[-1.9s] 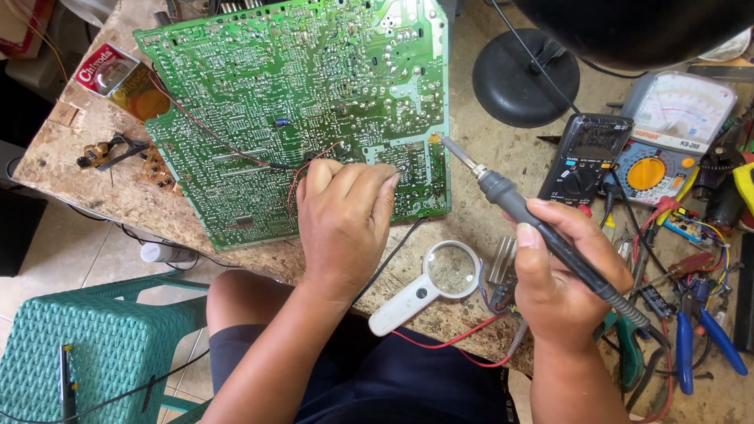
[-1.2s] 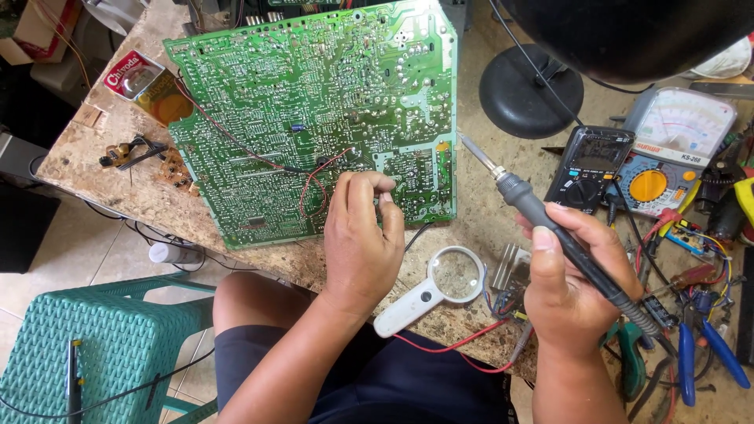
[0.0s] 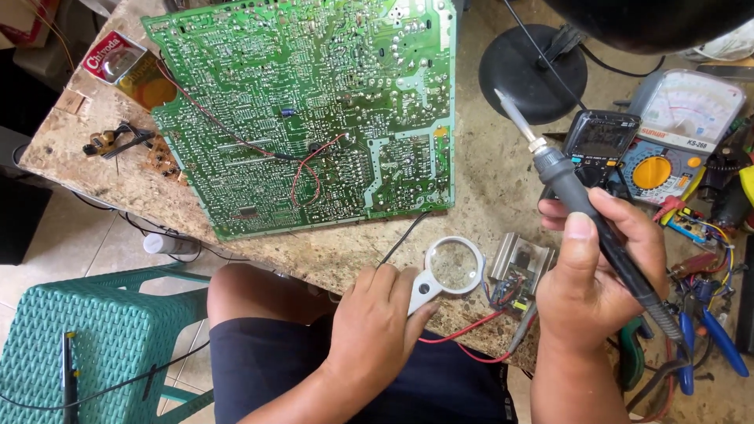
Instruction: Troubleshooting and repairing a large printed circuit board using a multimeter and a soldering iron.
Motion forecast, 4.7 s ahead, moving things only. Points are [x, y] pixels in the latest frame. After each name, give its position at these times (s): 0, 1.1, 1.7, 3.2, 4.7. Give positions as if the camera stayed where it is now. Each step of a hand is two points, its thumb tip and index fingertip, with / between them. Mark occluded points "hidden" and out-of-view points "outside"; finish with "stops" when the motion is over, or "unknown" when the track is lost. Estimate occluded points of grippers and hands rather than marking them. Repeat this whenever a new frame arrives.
gray and black soldering iron: [584, 210] [573, 215] [531, 228] [518, 233] [582, 209]
white magnifying glass: [432, 280] [394, 200] [393, 205] [404, 212] [424, 280]
left hand: [437, 312]/[415, 271] [384, 231]/[353, 196] [379, 238]/[350, 202] [383, 249]/[355, 212] [423, 299]/[406, 270]
right hand: [583, 219]/[598, 199] [566, 221]/[591, 205] [510, 220]/[527, 209] [493, 224]/[506, 211] [576, 213]/[597, 202]

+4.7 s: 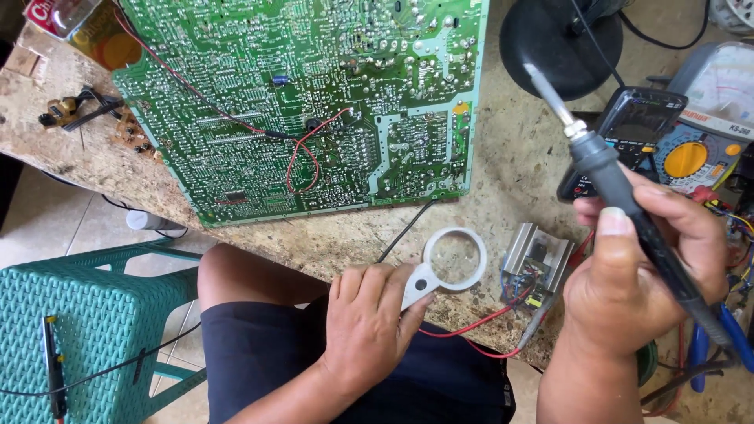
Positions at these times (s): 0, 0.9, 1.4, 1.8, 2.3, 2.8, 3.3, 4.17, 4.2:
gray and black soldering iron: [627, 207] [616, 214] [594, 221] [594, 215] [487, 142] [501, 154] [707, 202] [549, 235] [549, 236]
left hand: [433, 297]/[413, 264] [403, 110]/[420, 103] [411, 106]/[406, 115] [424, 135]/[415, 129] [422, 129]/[421, 131] [413, 124]/[417, 120] [415, 129]/[405, 126] [417, 112]/[402, 128] [416, 113]/[402, 128]
right hand: [621, 213]/[645, 200] [607, 221]/[622, 201] [583, 229]/[596, 209] [574, 236]/[594, 207] [430, 165]/[441, 162] [455, 160]/[458, 164] [708, 228]/[724, 176] [529, 234]/[549, 217] [527, 234]/[546, 217]

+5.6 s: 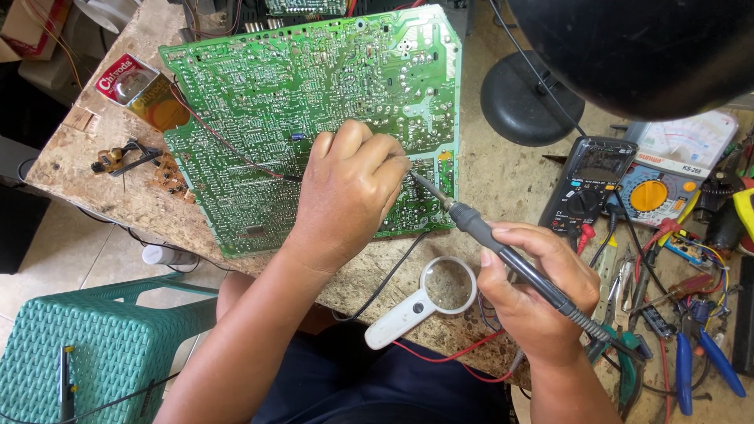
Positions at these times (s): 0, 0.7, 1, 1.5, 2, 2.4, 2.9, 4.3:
gray and black soldering iron: [504, 253] [509, 253] [514, 251] [504, 255] [507, 252] [503, 253] [519, 250] [547, 248]
left hand: [400, 156]/[393, 169] [400, 157]/[393, 171] [400, 157]/[393, 170] [400, 156]/[393, 172] [395, 155]/[392, 171] [396, 156]/[392, 172] [392, 159]/[392, 173] [414, 159]/[408, 166]
right hand: [489, 250]/[498, 237] [491, 252]/[505, 238] [497, 252]/[512, 236] [489, 249]/[499, 239] [492, 250]/[503, 238] [489, 250]/[498, 239] [502, 251]/[518, 236] [530, 247]/[546, 233]

